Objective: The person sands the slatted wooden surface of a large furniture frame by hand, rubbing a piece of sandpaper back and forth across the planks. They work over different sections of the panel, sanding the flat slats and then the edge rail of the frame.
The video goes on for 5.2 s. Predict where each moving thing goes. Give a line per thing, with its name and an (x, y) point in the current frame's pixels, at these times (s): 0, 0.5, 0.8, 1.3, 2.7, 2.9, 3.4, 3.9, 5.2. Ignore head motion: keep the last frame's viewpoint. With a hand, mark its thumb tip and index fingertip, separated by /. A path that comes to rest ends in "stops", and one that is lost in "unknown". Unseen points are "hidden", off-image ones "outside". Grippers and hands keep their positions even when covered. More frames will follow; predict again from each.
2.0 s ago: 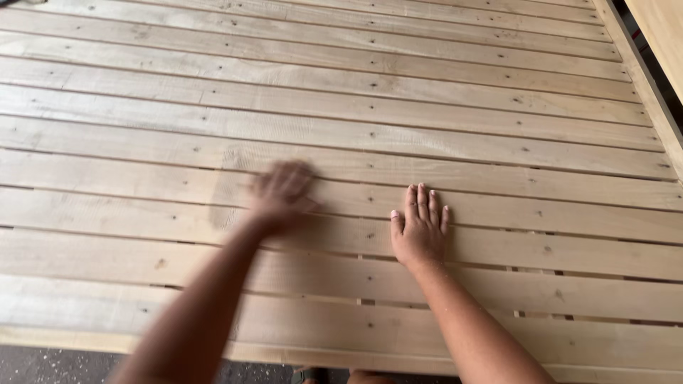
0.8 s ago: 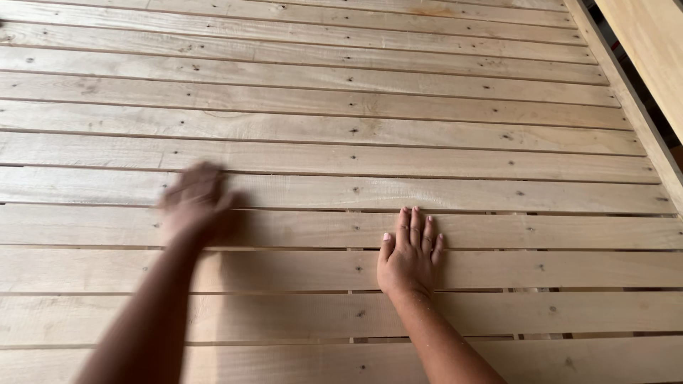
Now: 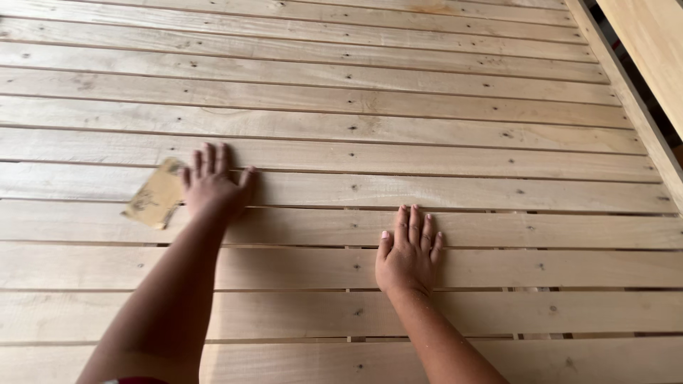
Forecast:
tan sandpaper sheet with printed backing: (157, 194) (137, 177) (346, 177) (144, 165) (354, 212) hidden hidden hidden hidden
left hand: (254, 163)/(220, 135) (140, 185)/(120, 162) (337, 190)/(349, 171) (183, 188)/(180, 161) (350, 231)/(360, 207) (275, 243)/(289, 216) (306, 267)/(328, 235) (176, 199)/(153, 191) (245, 180)/(227, 148)

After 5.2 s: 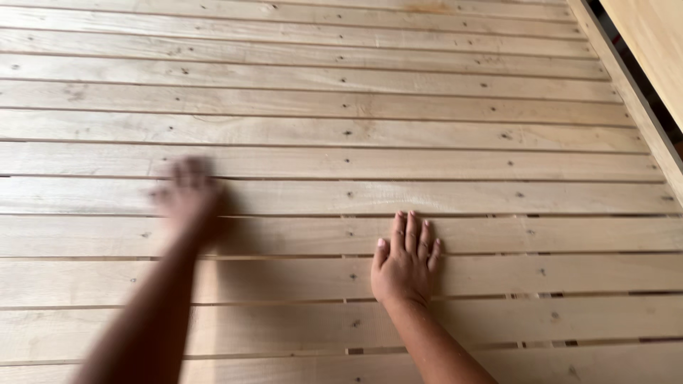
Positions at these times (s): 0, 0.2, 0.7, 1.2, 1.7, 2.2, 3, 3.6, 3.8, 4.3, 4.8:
tan sandpaper sheet with printed backing: hidden (372, 211) (214, 188) (277, 229) (351, 276) (330, 235) (280, 218) (279, 268) (281, 201) (277, 352) (321, 197)
left hand: (232, 180)/(214, 148) (354, 206)/(353, 178) (238, 200)/(219, 161) (207, 229)/(186, 202) (350, 299)/(349, 261) (347, 271)/(324, 230) (314, 247)/(271, 206) (306, 310)/(275, 256) (319, 231)/(281, 188) outside/(276, 335) (356, 236)/(333, 192)
right hand: (384, 241)/(404, 211) (384, 241)/(404, 211) (383, 241)/(403, 212) (384, 239)/(404, 210) (388, 271)/(399, 238) (404, 317)/(419, 282) (407, 317)/(421, 280) (406, 317)/(420, 281) (407, 318)/(420, 282) (405, 310)/(425, 276) (406, 313)/(428, 278)

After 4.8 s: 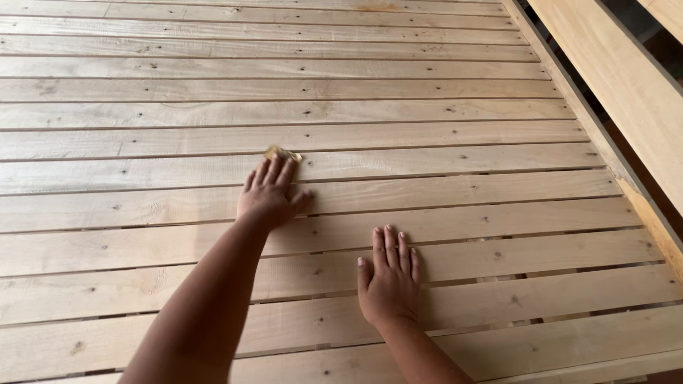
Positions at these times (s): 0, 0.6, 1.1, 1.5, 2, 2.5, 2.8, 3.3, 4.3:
tan sandpaper sheet with printed backing: (281, 162) (302, 228) (345, 230) (114, 221) (321, 218) (230, 195) (285, 278) (296, 233) (272, 339)
left hand: (315, 195)/(292, 159) (318, 274)/(305, 228) (352, 274)/(344, 230) (172, 231)/(137, 198) (331, 254)/(323, 215) (267, 224)/(241, 186) (277, 316)/(279, 273) (314, 278)/(300, 235) (267, 383)/(279, 332)
right hand: (364, 259)/(381, 226) (363, 259)/(382, 227) (370, 259)/(383, 228) (368, 259)/(382, 227) (369, 259)/(383, 228) (367, 258)/(382, 227) (369, 256)/(383, 225) (371, 254)/(384, 223) (398, 260)/(382, 240)

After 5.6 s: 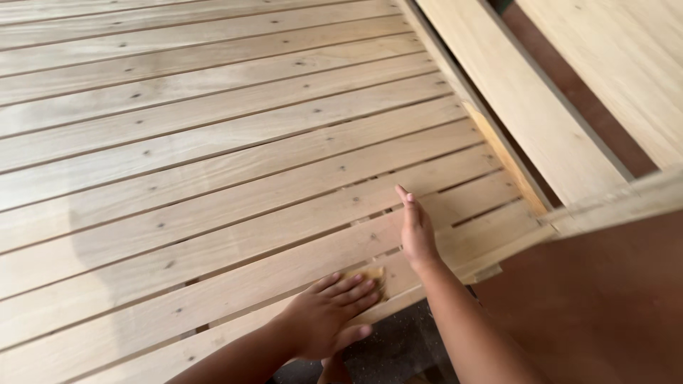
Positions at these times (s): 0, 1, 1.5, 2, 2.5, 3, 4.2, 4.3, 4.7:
tan sandpaper sheet with printed backing: (366, 284) (202, 291) (295, 263) (145, 302) (346, 203) (26, 296) (62, 272) (150, 257) (123, 290)
left hand: (368, 330)/(376, 290) (217, 329)/(215, 289) (295, 296)/(305, 264) (163, 339)/(166, 296) (359, 231)/(358, 205) (80, 290)/(58, 261) (109, 268)/(75, 240) (187, 273)/(164, 242) (156, 322)/(137, 284)
right hand: (411, 196)/(399, 186) (322, 229)/(331, 200) (347, 223)/(340, 208) (357, 224)/(348, 206) (372, 222)/(376, 196) (340, 228)/(360, 197) (338, 208)/(359, 188) (318, 209)/(341, 188) (209, 218)/(236, 188)

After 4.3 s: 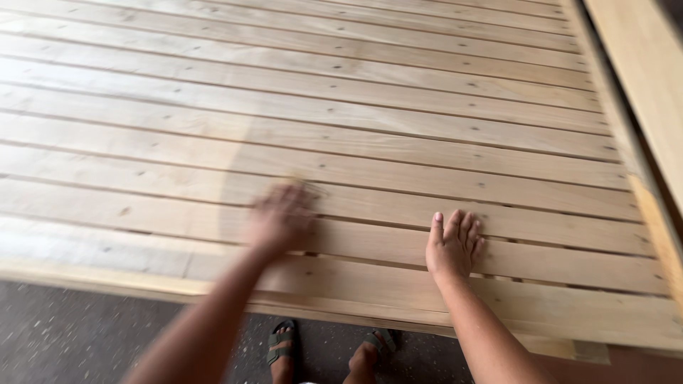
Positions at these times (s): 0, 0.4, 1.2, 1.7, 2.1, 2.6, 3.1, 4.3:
tan sandpaper sheet with printed backing: (297, 190) (270, 205) (299, 150) (161, 101) outside (153, 158) outside outside
left hand: (316, 215)/(309, 184) (282, 239)/(279, 205) (309, 174)/(313, 148) (180, 117)/(178, 93) outside (151, 187)/(170, 160) outside (2, 148)/(7, 128)
right hand: (437, 215)/(462, 208) (348, 181)/(374, 168) (325, 172)/(344, 157) (286, 159)/(315, 145) (191, 164)/(225, 142) (190, 194)/(210, 167) (176, 205)/(199, 176) (156, 227)/(191, 201)

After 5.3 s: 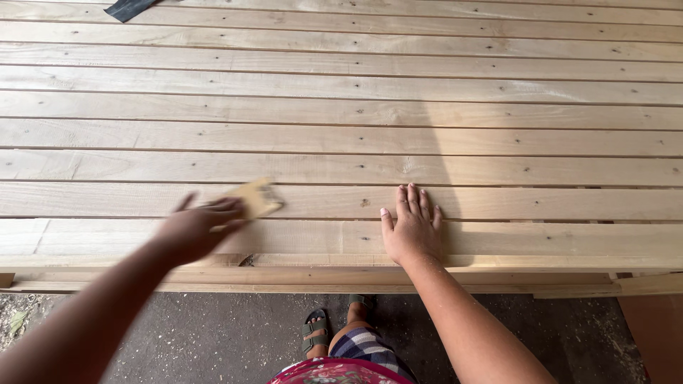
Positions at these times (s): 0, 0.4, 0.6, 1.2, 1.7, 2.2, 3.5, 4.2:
tan sandpaper sheet with printed backing: (250, 202) (329, 222) (167, 215) (324, 233) (290, 232) (174, 192) (235, 220) hidden
left hand: (242, 227)/(250, 213) (308, 251)/(320, 227) (155, 234)/(169, 224) (297, 250)/(310, 233) (269, 246)/(282, 233) (180, 205)/(184, 193) (236, 232)/(242, 217) (293, 216)/(303, 185)
right hand: (385, 211)/(404, 184) (389, 208)/(404, 184) (389, 207)/(404, 184) (390, 205)/(402, 185) (388, 203)/(402, 183) (388, 204)/(402, 183) (386, 209)/(403, 184) (378, 161)/(391, 135)

